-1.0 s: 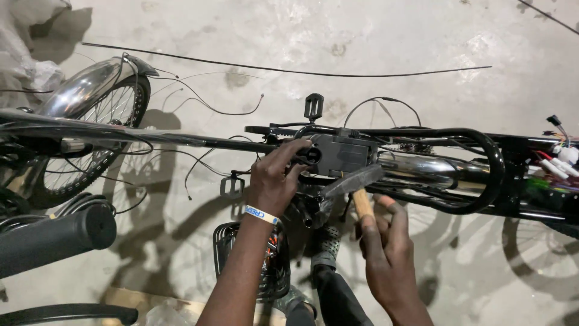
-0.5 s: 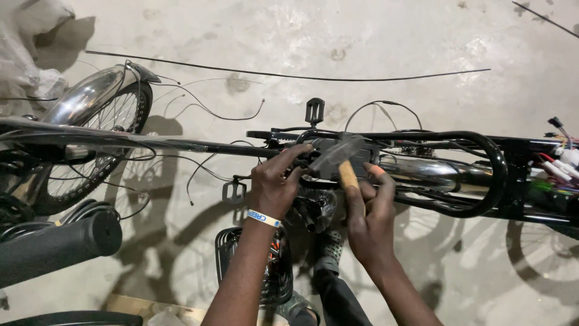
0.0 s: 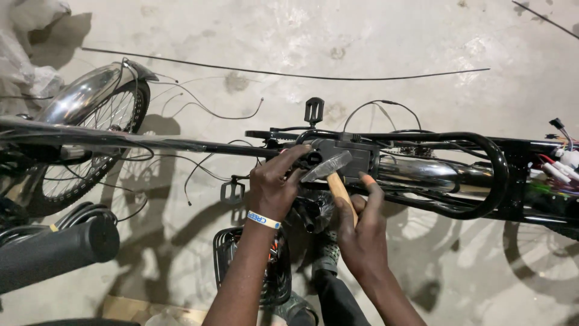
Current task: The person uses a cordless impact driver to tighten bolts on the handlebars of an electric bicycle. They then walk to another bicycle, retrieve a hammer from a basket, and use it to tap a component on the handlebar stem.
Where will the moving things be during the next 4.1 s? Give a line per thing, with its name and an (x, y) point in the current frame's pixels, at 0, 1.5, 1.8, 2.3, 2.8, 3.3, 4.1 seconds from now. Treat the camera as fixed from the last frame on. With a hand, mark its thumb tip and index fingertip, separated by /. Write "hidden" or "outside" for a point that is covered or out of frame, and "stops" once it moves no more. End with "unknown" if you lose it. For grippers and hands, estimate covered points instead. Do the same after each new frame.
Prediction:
claw hammer with wooden handle and red grip: (337, 187) (364, 204) (332, 186) (337, 181) (323, 227) (294, 296) (244, 269)
plastic-wrapped bicycle saddle with seat post: (314, 211) (314, 211) (314, 211) (314, 211) (314, 211) (314, 211) (302, 209)
left hand: (308, 170)/(312, 145) (304, 166)/(304, 145) (300, 164)/(304, 147) (299, 163)/(303, 147) (290, 175)/(291, 157) (296, 290)/(304, 292) (251, 281)/(242, 268)
right hand: (341, 202)/(363, 178) (361, 215)/(360, 195) (332, 197)/(335, 173) (335, 194)/(343, 168) (311, 238)/(326, 211) (294, 320)/(301, 284) (299, 228)/(309, 228)

